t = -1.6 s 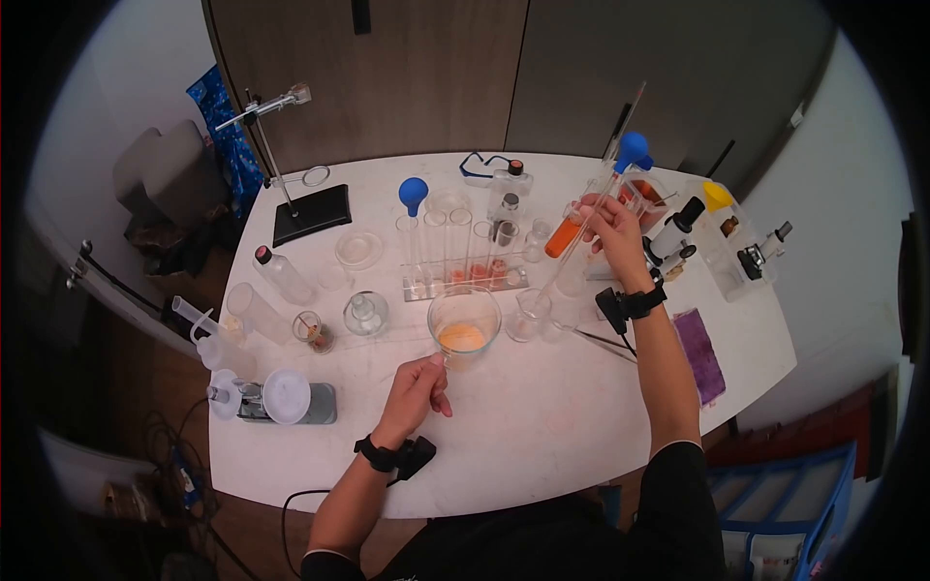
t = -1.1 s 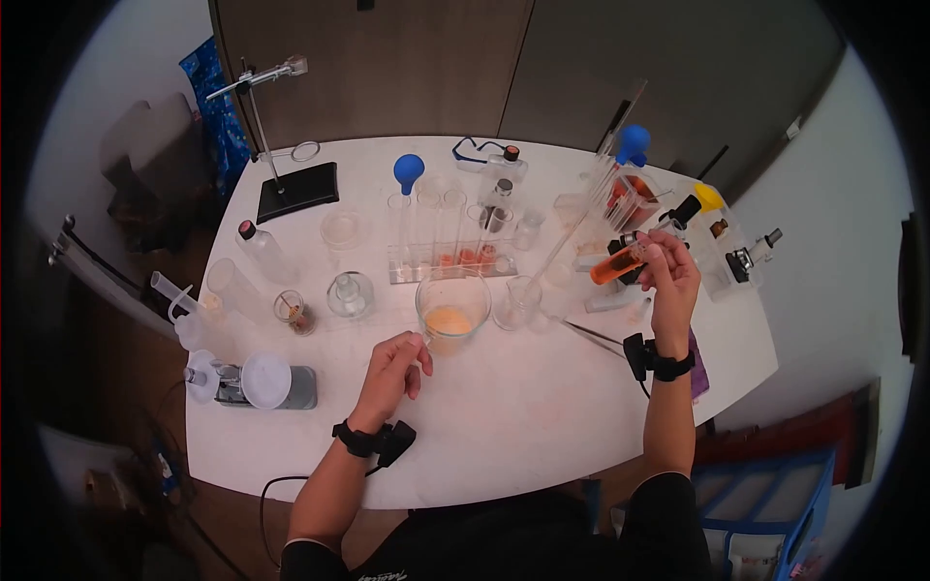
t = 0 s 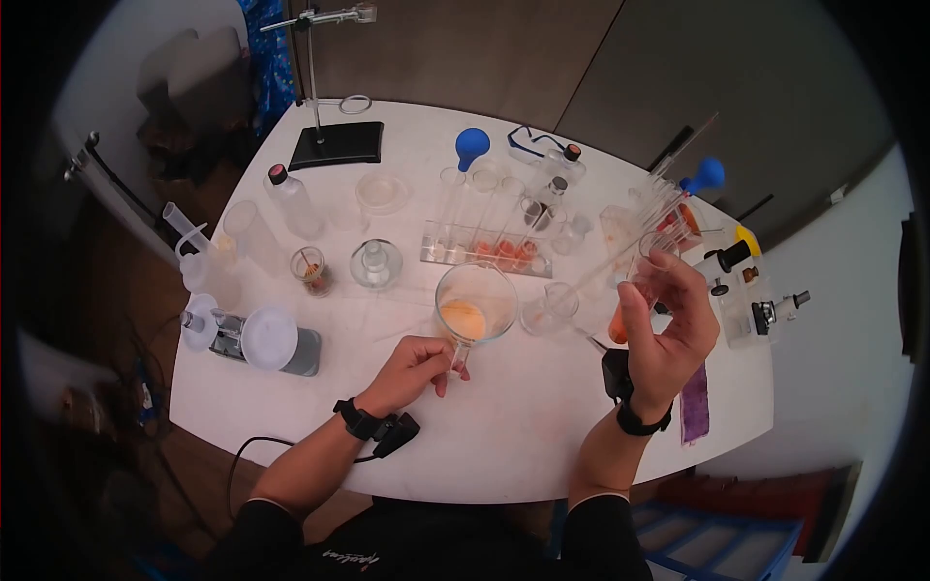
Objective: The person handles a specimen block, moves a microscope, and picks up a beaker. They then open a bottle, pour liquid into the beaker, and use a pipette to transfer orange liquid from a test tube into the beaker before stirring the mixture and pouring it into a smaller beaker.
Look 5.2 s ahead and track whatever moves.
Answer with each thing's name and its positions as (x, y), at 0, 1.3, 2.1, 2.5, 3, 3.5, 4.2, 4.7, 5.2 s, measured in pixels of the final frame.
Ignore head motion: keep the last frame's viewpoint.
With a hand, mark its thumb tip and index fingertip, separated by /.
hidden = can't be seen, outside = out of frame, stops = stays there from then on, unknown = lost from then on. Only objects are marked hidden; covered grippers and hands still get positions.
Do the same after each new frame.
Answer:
wide glass test tube: (635, 295) (556, 295) (555, 278) (586, 277) (543, 278) (550, 280) (541, 302) (535, 302) (534, 300)
left hand: (449, 357)/(455, 372) (419, 287)/(451, 287) (424, 290)/(455, 293) stops
right hand: (624, 287)/(656, 257) (547, 311)/(558, 277) (539, 299)/(556, 262) (592, 274)/(618, 237) (532, 292)/(571, 241) (534, 299)/(547, 258) (540, 314)/(536, 279) stops

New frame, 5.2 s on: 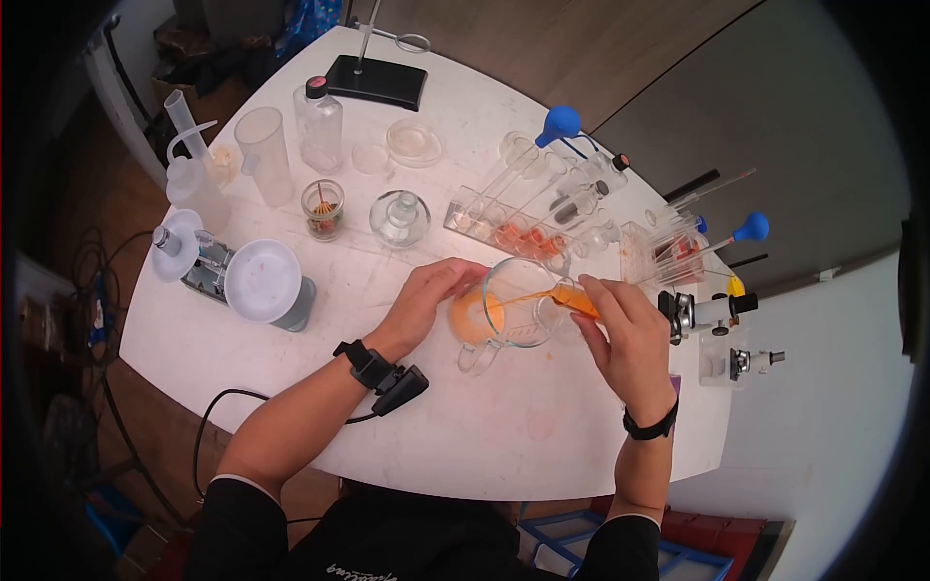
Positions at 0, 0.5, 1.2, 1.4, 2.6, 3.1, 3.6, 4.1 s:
wide glass test tube: (584, 302) (585, 297) (590, 295) (590, 295) (664, 294) (685, 318) (650, 269) (626, 248)
right hand: (582, 317)/(589, 280) (587, 314)/(592, 276) (596, 313)/(599, 274) (600, 311)/(598, 274) (656, 314)/(674, 286) (714, 308)/(723, 294) (666, 257)/(674, 243) (647, 234)/(652, 222)

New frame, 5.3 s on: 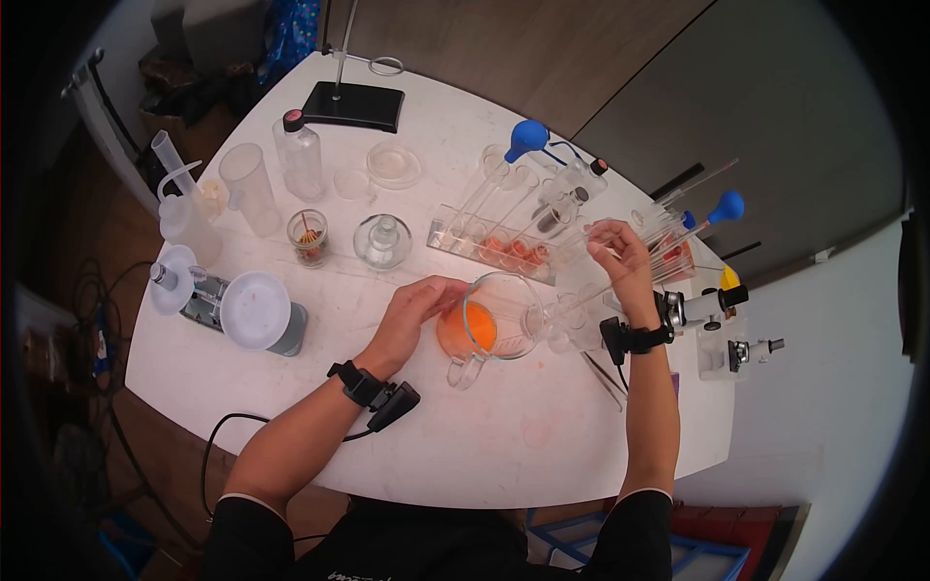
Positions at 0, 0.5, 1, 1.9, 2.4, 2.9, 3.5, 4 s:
long glass pipette with blue bulb: (651, 259) (651, 259) (651, 259) (651, 259) (651, 259) (655, 263) (673, 263) (760, 208)
right hand: (590, 248)/(595, 229) (585, 251)/(590, 234) (581, 255)/(592, 237) (644, 337)/(643, 327) (681, 308)/(672, 299) (712, 223)/(694, 233) (730, 214)/(713, 224) (829, 183)/(814, 181)

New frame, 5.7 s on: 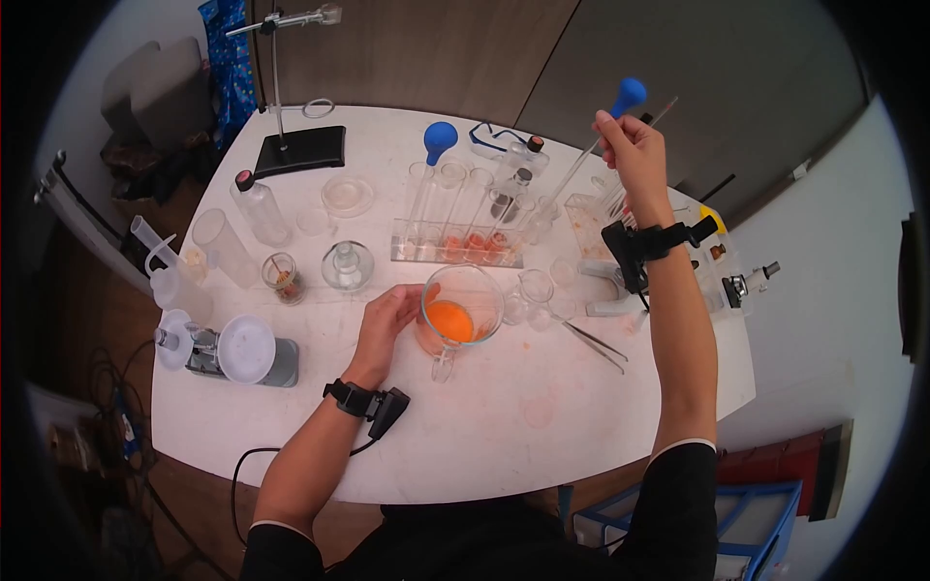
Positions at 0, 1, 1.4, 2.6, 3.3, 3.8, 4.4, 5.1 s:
purple cloth: (678, 373) (678, 373) (678, 349) (527, 342) (676, 366) hidden hidden hidden
right hand: (601, 114)/(596, 130) (661, 336)/(660, 336) (667, 366)/(682, 351) (549, 377)/(529, 345) (679, 370)/(679, 348) (630, 308)/(635, 312) (528, 218)/(530, 196) (525, 215)/(534, 203)

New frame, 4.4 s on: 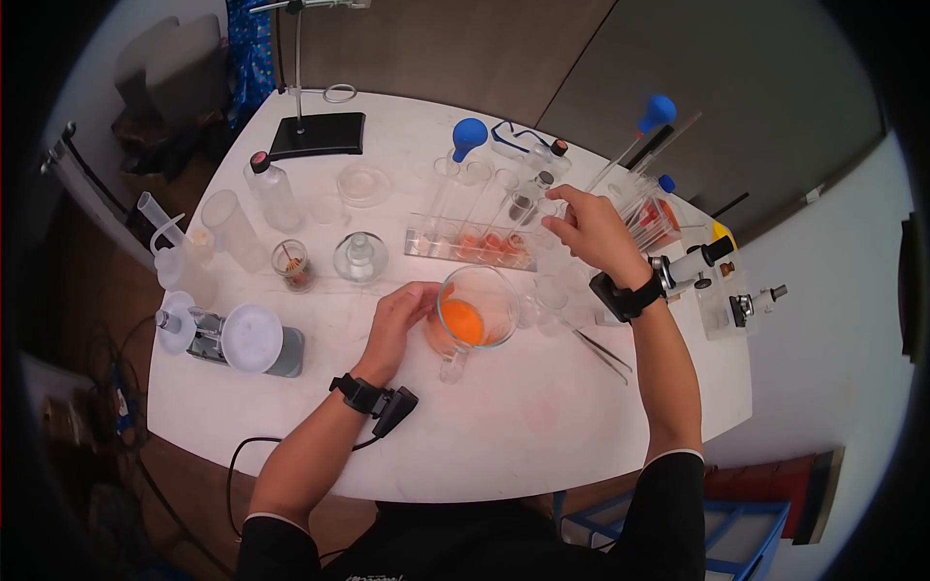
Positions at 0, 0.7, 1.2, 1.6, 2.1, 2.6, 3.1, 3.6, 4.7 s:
narrow glass test tube: (532, 221) (534, 221) (549, 215) (576, 205) (578, 231) (545, 267) (515, 283) (505, 293) (507, 267)
right hand: (550, 224)/(553, 201) (548, 221)/(557, 209) (569, 205)/(580, 195) (608, 197)/(620, 187) (618, 217)/(626, 197) (528, 284)/(540, 242) (513, 306)/(513, 277) (523, 303)/(512, 284) (524, 293)/(509, 278)

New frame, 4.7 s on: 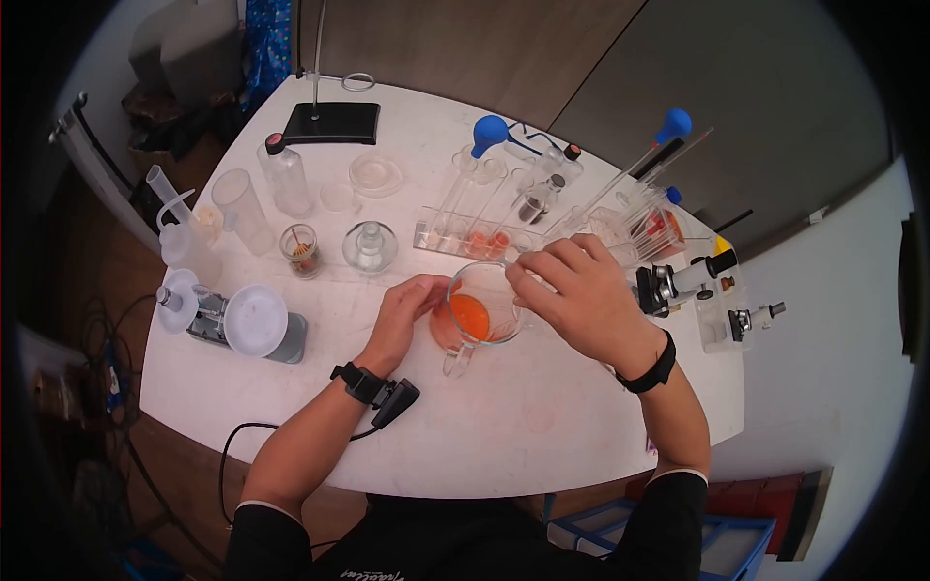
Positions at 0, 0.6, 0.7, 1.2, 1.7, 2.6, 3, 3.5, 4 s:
narrow glass test tube: (520, 264) (600, 209) (585, 206) (569, 207) (551, 219) (541, 228) stops
right hand: (535, 291)/(523, 275) (604, 188)/(617, 168) (603, 185)/(615, 167) (589, 189)/(600, 178) (574, 199)/(585, 189) (560, 210)/(577, 205) (554, 215)/(573, 209) (555, 217)/(574, 203) (531, 220)/(545, 194)

